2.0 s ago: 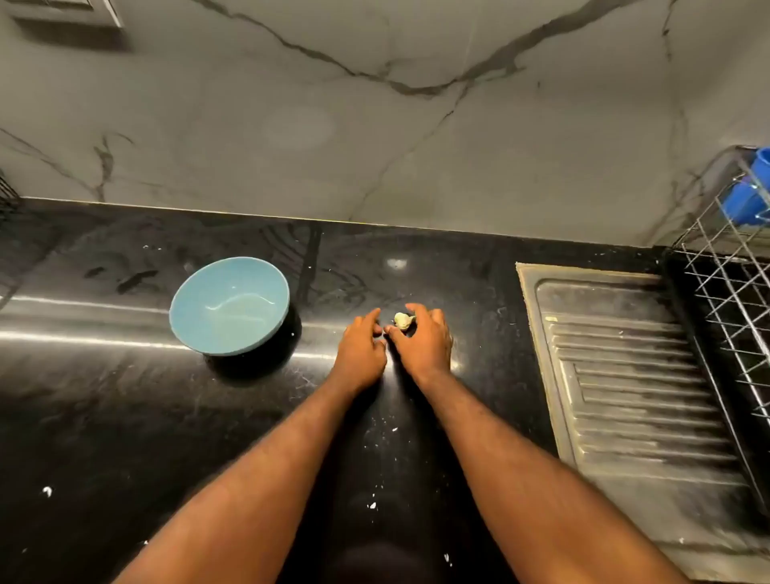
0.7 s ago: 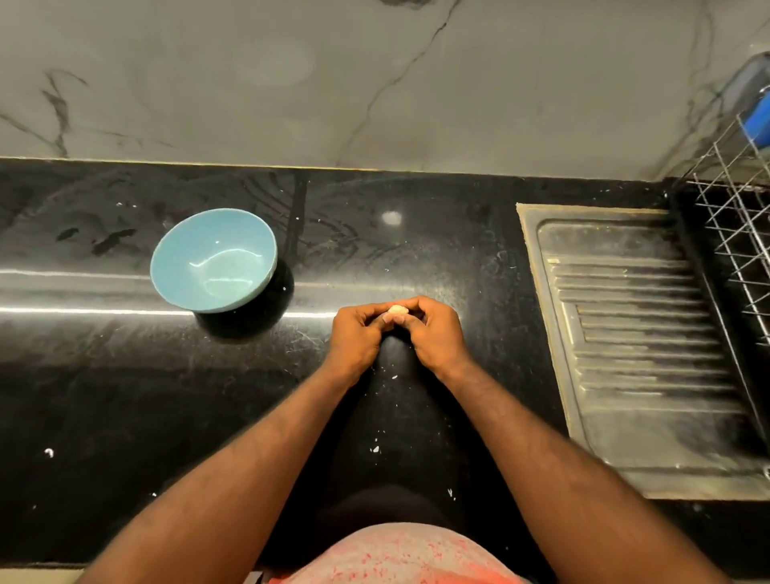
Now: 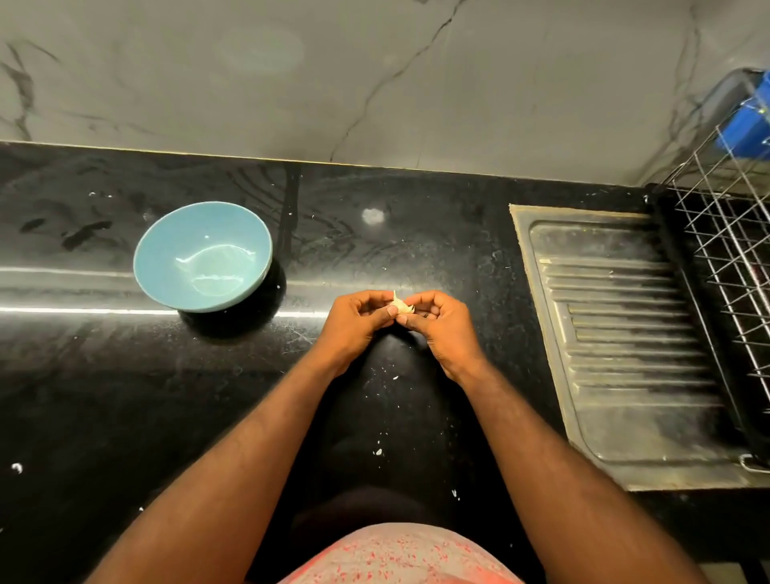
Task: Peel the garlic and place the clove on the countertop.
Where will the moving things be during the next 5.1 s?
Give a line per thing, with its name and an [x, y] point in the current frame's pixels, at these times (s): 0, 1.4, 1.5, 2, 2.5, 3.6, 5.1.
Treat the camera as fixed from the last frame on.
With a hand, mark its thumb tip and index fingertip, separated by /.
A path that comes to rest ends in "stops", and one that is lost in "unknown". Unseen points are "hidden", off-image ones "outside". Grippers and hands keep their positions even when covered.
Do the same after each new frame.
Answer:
left hand: [396, 312]/[395, 298] [400, 308]/[402, 301] [401, 310]/[401, 301] [396, 310]/[397, 303] [405, 316]/[404, 310] [393, 313]/[397, 306] [396, 314]/[402, 313]

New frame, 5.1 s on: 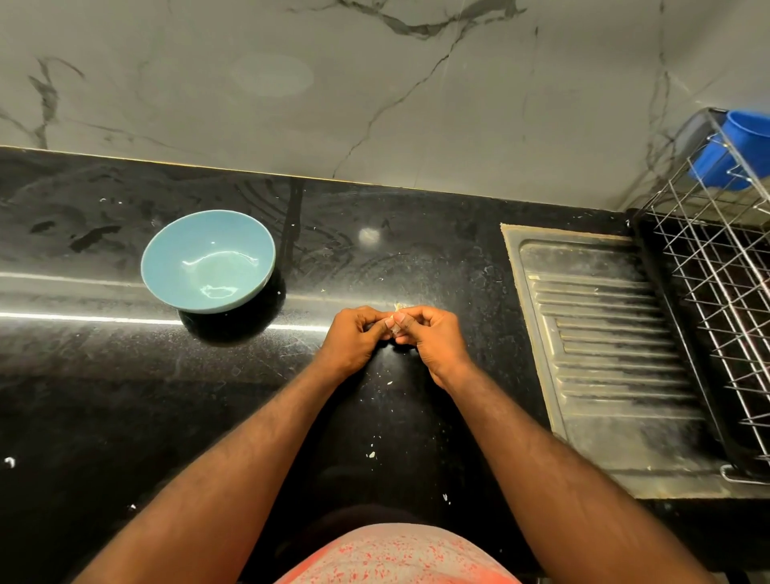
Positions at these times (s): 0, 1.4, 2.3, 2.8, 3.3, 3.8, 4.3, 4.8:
left hand: [391, 321]/[397, 320] [381, 316]/[387, 308] [382, 319]/[391, 317] [401, 325]/[399, 313] [395, 326]/[394, 323] [396, 330]/[393, 326] [378, 315]/[389, 310] [373, 292]/[394, 290]
right hand: [396, 319]/[394, 321] [397, 318]/[394, 307] [394, 323]/[392, 311] [395, 323]/[395, 312] [397, 325]/[394, 315] [394, 325]/[395, 314] [411, 314]/[403, 309] [409, 316]/[405, 304]

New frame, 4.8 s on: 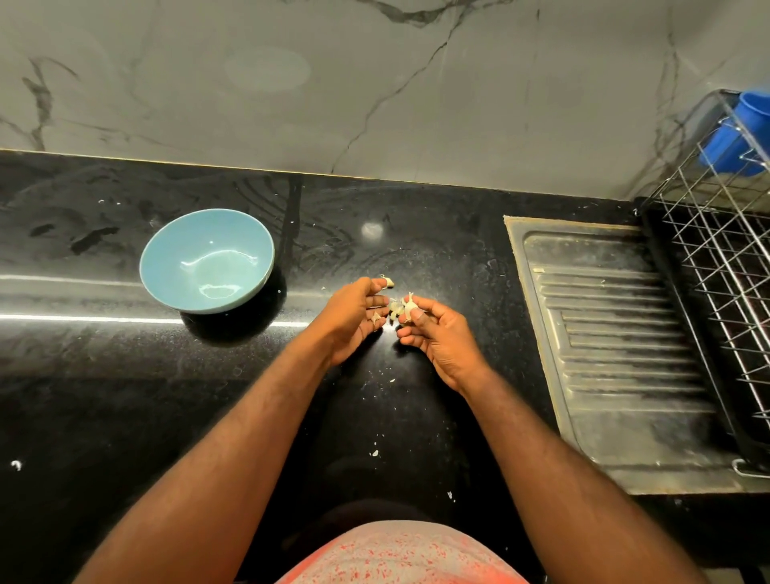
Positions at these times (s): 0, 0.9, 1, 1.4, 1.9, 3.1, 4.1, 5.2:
small white garlic bulb: [408, 312] [395, 313] stops
left hand: [374, 289]/[395, 286] [391, 309]/[398, 308] [391, 313]/[396, 310] [388, 318]/[392, 316] [387, 317]/[392, 315] [389, 312]/[397, 314] stops
right hand: [411, 312]/[406, 300] [400, 308]/[398, 311] [400, 310]/[396, 312] [397, 317]/[392, 319] [399, 317]/[391, 316] [394, 313]/[388, 309] [394, 311]/[393, 307] [393, 319]/[392, 315]

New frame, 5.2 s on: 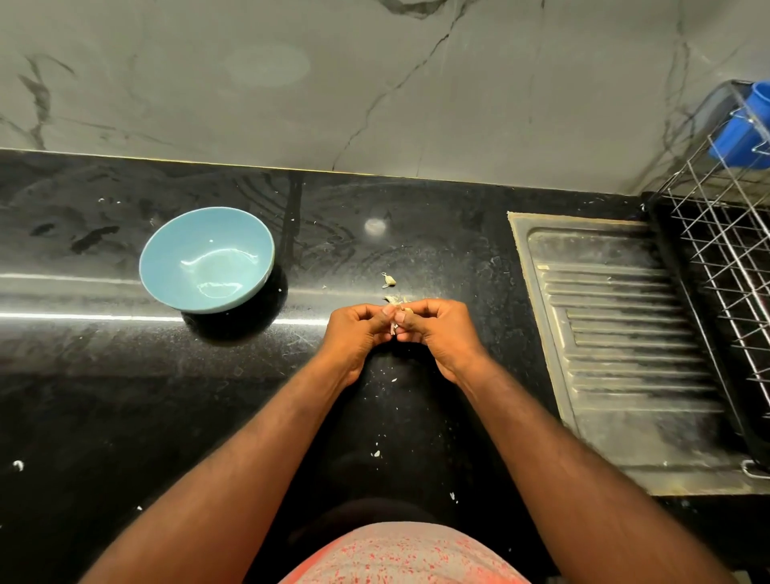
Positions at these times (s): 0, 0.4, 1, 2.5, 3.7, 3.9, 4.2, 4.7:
small white garlic bulb: [398, 315] [396, 316] [394, 311] [393, 300] [397, 304] [399, 305] [400, 302] [394, 313]
left hand: [392, 308]/[397, 315] [386, 304]/[397, 314] [393, 311]/[399, 310] [391, 291]/[395, 294] [388, 309]/[395, 301] [397, 298]/[402, 305] [396, 295]/[398, 303] [388, 302]/[396, 311]
right hand: [395, 318]/[394, 314] [405, 320]/[398, 312] [391, 308]/[398, 304] [392, 303]/[391, 306] [396, 306]/[398, 301] [400, 305]/[399, 302] [402, 296]/[400, 300] [391, 316]/[392, 311]

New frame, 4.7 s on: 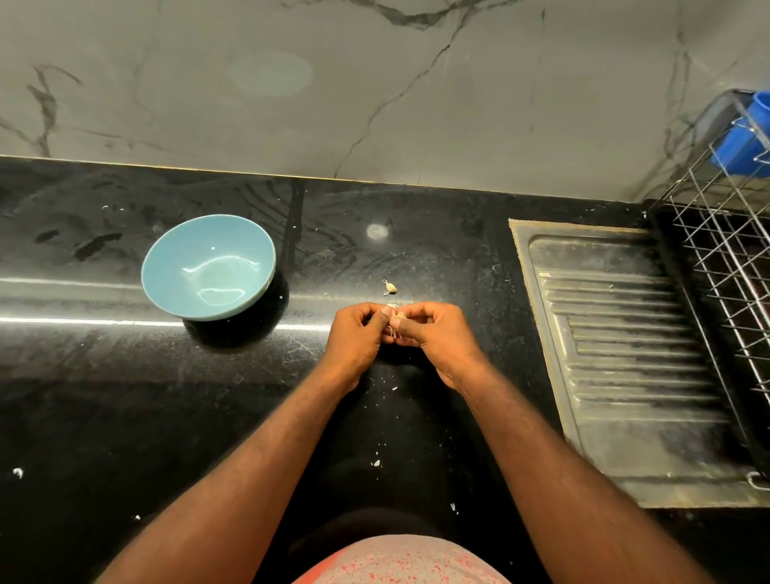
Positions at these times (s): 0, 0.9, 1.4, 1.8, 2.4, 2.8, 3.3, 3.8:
left hand: [388, 310]/[397, 319] [385, 312]/[386, 310] [385, 326]/[384, 325] [383, 324]/[384, 321] [389, 313]/[390, 313] [391, 321]/[396, 320] [370, 315]/[374, 319] [377, 331]/[372, 315]

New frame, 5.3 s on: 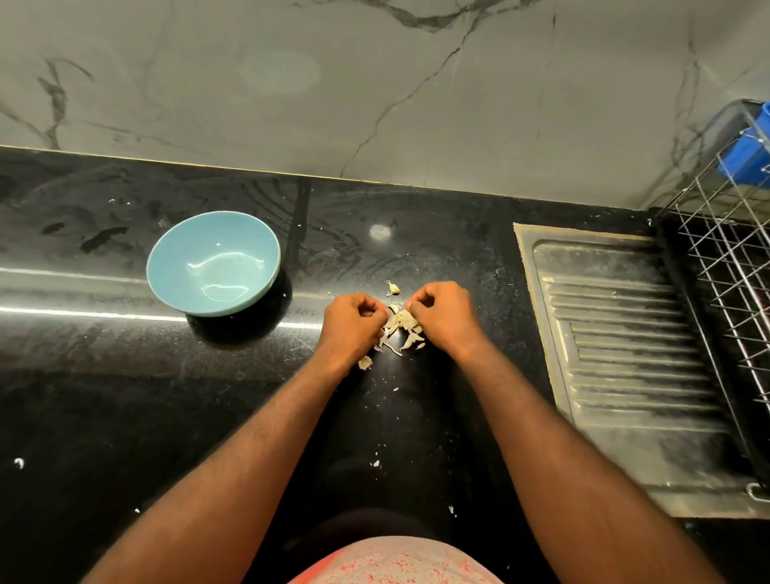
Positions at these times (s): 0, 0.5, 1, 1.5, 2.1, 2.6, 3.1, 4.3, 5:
left hand: [382, 315]/[385, 317] [383, 291]/[387, 294] [395, 289]/[403, 300] [375, 298]/[384, 287] [385, 313]/[378, 303] [402, 318]/[405, 315] [367, 315]/[371, 313] [406, 352]/[408, 346] [390, 327]/[390, 339]
right hand: [414, 304]/[410, 312] [389, 300]/[390, 299] [400, 304]/[401, 305] [425, 308]/[423, 298] [412, 317]/[422, 319] [403, 324]/[414, 330] [425, 317]/[426, 322] [403, 347]/[406, 343] [394, 337]/[394, 334]

